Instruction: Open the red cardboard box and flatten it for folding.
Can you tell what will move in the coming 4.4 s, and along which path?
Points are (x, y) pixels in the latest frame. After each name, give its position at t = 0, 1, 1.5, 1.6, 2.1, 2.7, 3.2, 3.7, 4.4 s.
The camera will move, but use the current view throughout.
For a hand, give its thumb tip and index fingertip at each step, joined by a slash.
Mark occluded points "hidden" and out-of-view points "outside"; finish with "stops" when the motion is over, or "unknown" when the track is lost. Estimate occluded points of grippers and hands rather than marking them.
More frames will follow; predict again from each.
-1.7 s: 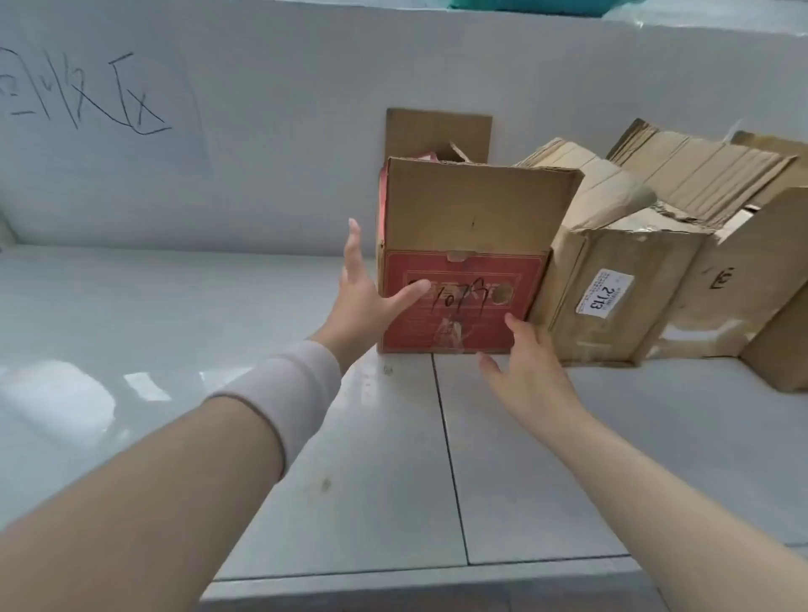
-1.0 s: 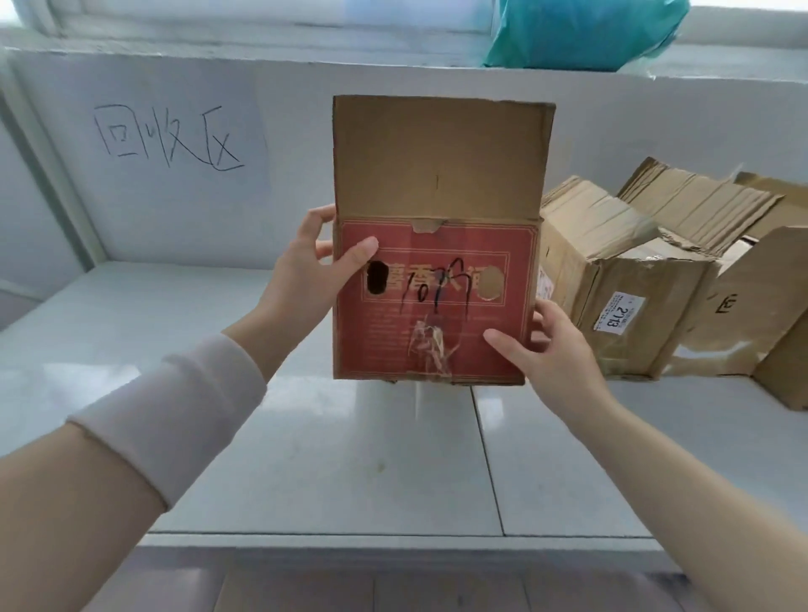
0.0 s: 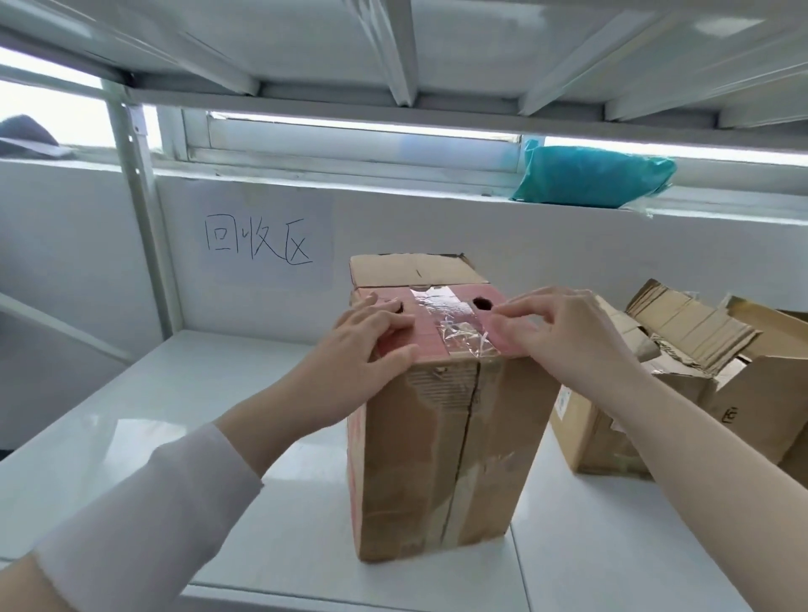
red printed cardboard box: (442, 410) (443, 401) (366, 389) (352, 402) (361, 429) (338, 439) (343, 441) (369, 440) (368, 440)
strip of clear yellowish packing tape: (467, 410) (478, 374) (359, 318) (339, 331) (332, 364) (301, 343) (333, 386) (343, 382) (380, 368)
left hand: (420, 342)/(420, 309) (443, 297)/(415, 272) (253, 287)/(258, 315) (229, 320)/(243, 346) (228, 412)/(247, 417) (294, 340)/(298, 350) (301, 353)/(350, 380) (298, 434)/(289, 387) (306, 431)/(295, 378)
right hand: (485, 319)/(485, 309) (495, 251)/(476, 237) (376, 348)/(377, 306) (368, 363)/(359, 319) (364, 361)/(350, 346) (330, 382)/(324, 353) (335, 371)/(339, 370) (369, 361)/(362, 360) (405, 336)/(396, 329)

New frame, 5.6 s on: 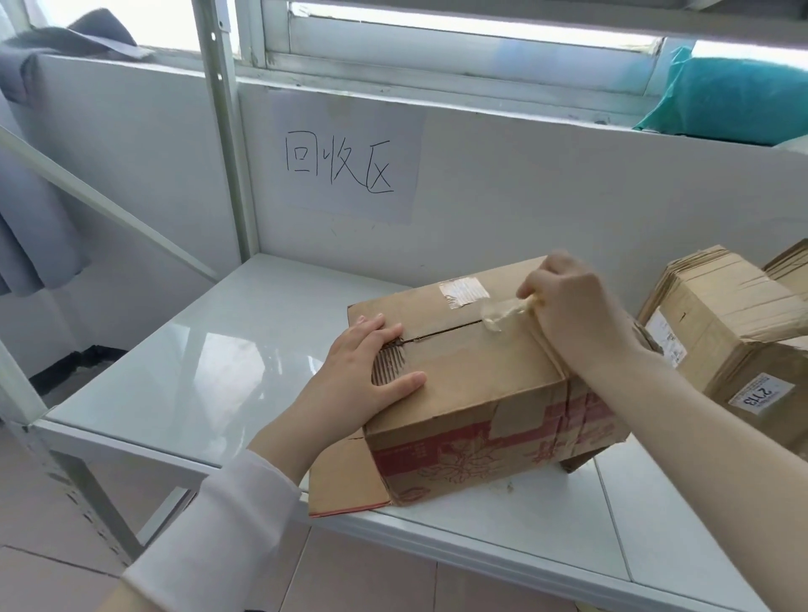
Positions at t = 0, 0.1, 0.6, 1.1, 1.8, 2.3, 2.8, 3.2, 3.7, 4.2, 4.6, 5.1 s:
red printed cardboard box: (486, 385) (485, 383) (488, 384) (493, 382) (511, 396) (522, 398) (526, 399) (526, 399) (526, 401) (527, 399) (526, 398) (537, 390)
strip of clear yellowish packing tape: (509, 312) (503, 307) (493, 314) (531, 305) (554, 327) (583, 344) (575, 346) (607, 327) (612, 333) (640, 322) (631, 321) (641, 318)
left hand: (423, 370)/(406, 314) (422, 369)/(405, 313) (423, 369)/(407, 314) (434, 341)/(432, 313) (535, 352)/(509, 307) (543, 359)/(518, 312) (545, 359)/(521, 313) (544, 358)/(520, 313) (545, 359)/(521, 313) (545, 359)/(522, 311) (544, 358)/(522, 311) (553, 357)/(513, 305)
right hand: (541, 298)/(526, 289) (527, 299)/(505, 281) (487, 316)/(487, 312) (560, 293)/(540, 268) (554, 315)/(554, 314) (594, 347)/(577, 342) (577, 343)/(584, 338) (607, 329)/(597, 320) (626, 332)/(628, 335) (617, 321)/(622, 313) (629, 316)/(627, 315) (632, 318)/(633, 314)

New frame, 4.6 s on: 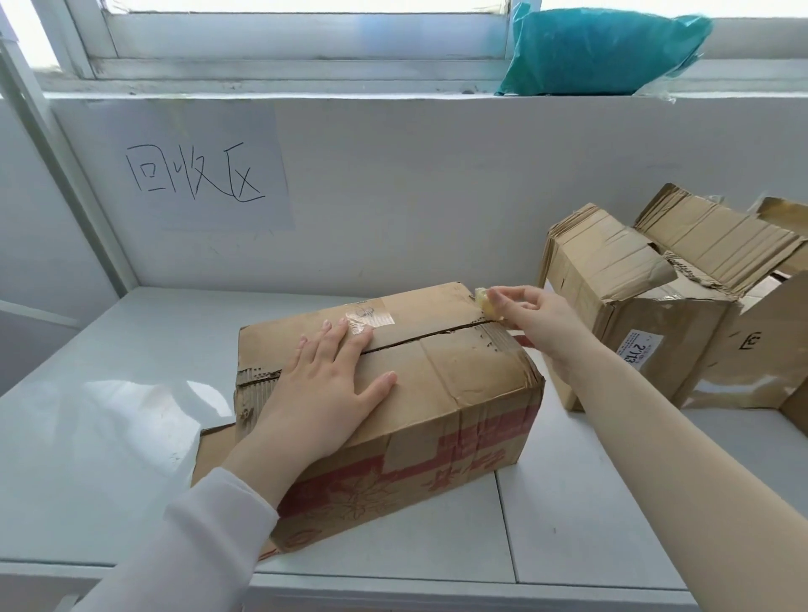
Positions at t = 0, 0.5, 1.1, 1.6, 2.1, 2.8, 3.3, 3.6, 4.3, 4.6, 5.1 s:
red printed cardboard box: (381, 410) (377, 403) (350, 368) (314, 405) (305, 413) (341, 429) (318, 438) (301, 428) (271, 451) (278, 426) (280, 394)
strip of clear yellowish packing tape: (487, 303) (500, 296) (376, 92) (476, 197) (552, 464) (544, 493) (538, 513) (534, 524) stops
left hand: (391, 363)/(373, 313) (374, 368)/(356, 309) (366, 123)/(392, 129) (283, 215)/(312, 198) (293, 198)/(308, 196) (343, 188)/(353, 198) (359, 359)/(359, 274) (305, 254)/(321, 237) (249, 323)/(253, 363) (161, 259)/(197, 326) (102, 259)/(149, 320)
right hand: (484, 297)/(489, 296) (495, 298)/(493, 293) (377, 112)/(361, 103) (494, 181)/(510, 162) (547, 457)/(550, 448) (530, 417)/(535, 366) (406, 357)/(471, 317) (329, 454)/(377, 278) (401, 434)/(436, 380) (347, 320)/(385, 370) (356, 255)/(393, 276)

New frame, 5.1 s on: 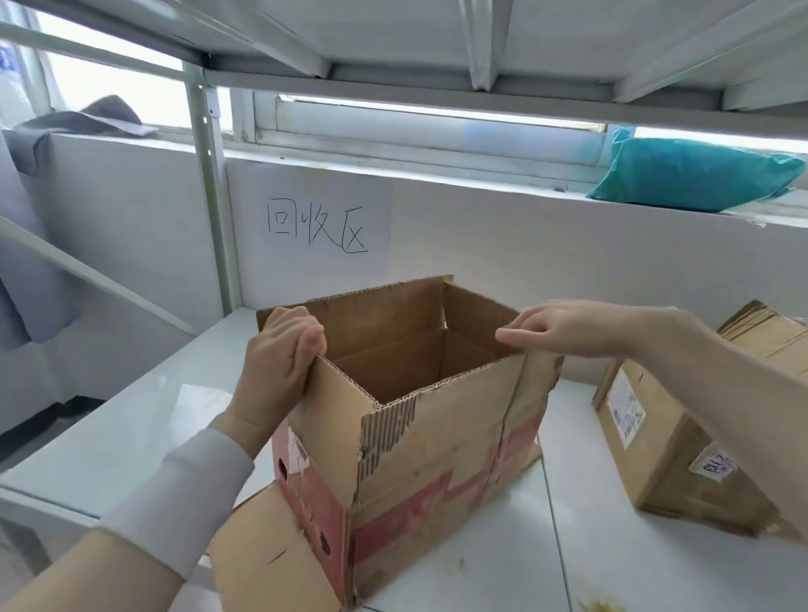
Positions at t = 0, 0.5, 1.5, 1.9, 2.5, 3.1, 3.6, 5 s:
red printed cardboard box: (404, 435) (403, 412) (386, 427) (362, 479) (381, 479) (382, 483) (356, 484) (286, 379)
left hand: (313, 307)/(314, 354) (306, 356)/(277, 317) (242, 479)/(254, 447) (192, 566)/(231, 542) (363, 424)/(356, 393) (360, 428)/(351, 398) (241, 475)/(224, 469) (224, 346)/(217, 346)
right hand: (489, 333)/(495, 348) (521, 376)/(532, 357) (545, 449)/(571, 440) (504, 560)/(505, 518) (414, 494)/(455, 451) (413, 493)/(450, 456) (469, 493)/(512, 475) (370, 392)/(385, 381)

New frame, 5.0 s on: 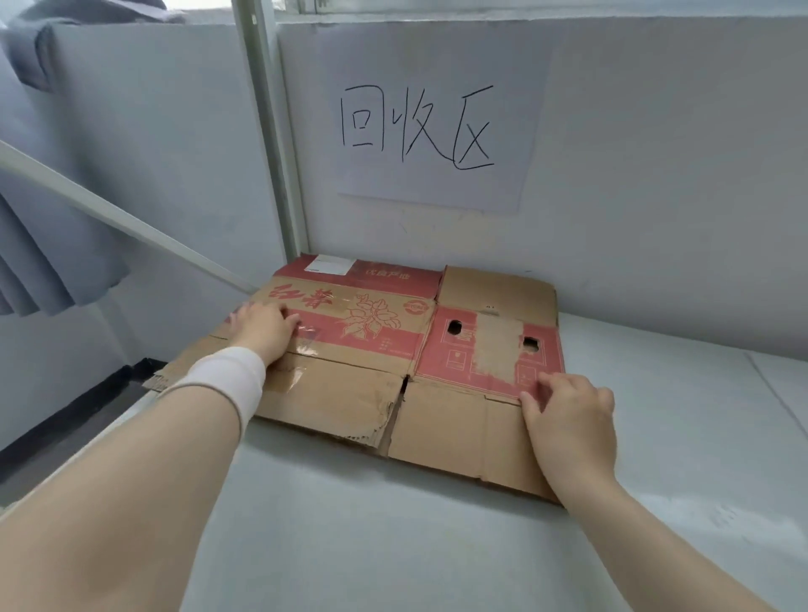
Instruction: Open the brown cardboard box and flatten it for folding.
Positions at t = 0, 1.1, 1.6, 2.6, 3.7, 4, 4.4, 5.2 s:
red printed cardboard box: (385, 360) (317, 310) stops
brown cardboard box with white labels: outside outside outside (739, 438) (754, 532) (755, 538) (759, 539) (715, 513)
left hand: (295, 310)/(285, 311) outside outside outside/(801, 347) unknown

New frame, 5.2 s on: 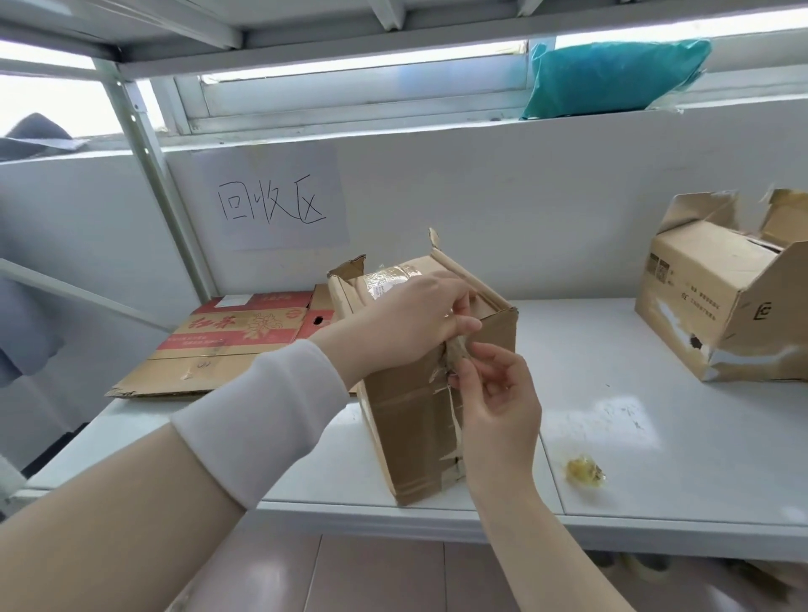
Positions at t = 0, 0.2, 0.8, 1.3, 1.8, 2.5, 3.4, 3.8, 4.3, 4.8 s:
brown cardboard box with white labels: (427, 372) (428, 376) (421, 361) (395, 341) (403, 372) (404, 381) (395, 388) (397, 385) (396, 388) (406, 377)
strip of clear packing tape: (454, 366) (460, 376) (461, 353) (409, 286) (337, 344) (392, 343) (433, 333) (454, 333) (447, 342) (488, 302)
left hand: (478, 317)/(459, 321) (476, 310)/(455, 314) (461, 292)/(443, 286) (282, 277)/(286, 295) (290, 327)/(291, 347) (351, 345)/(368, 320) (365, 340)/(360, 292) (366, 341)/(361, 297) (373, 344)/(387, 307) (420, 344)/(415, 299)
right hand: (461, 361)/(469, 347) (465, 380)/(467, 374) (450, 365)/(449, 351) (441, 256)/(472, 211) (323, 357)/(353, 357) (405, 347)/(387, 336) (445, 328)/(448, 330) (471, 340)/(459, 324) (443, 358)/(458, 323) (518, 296)/(509, 283)

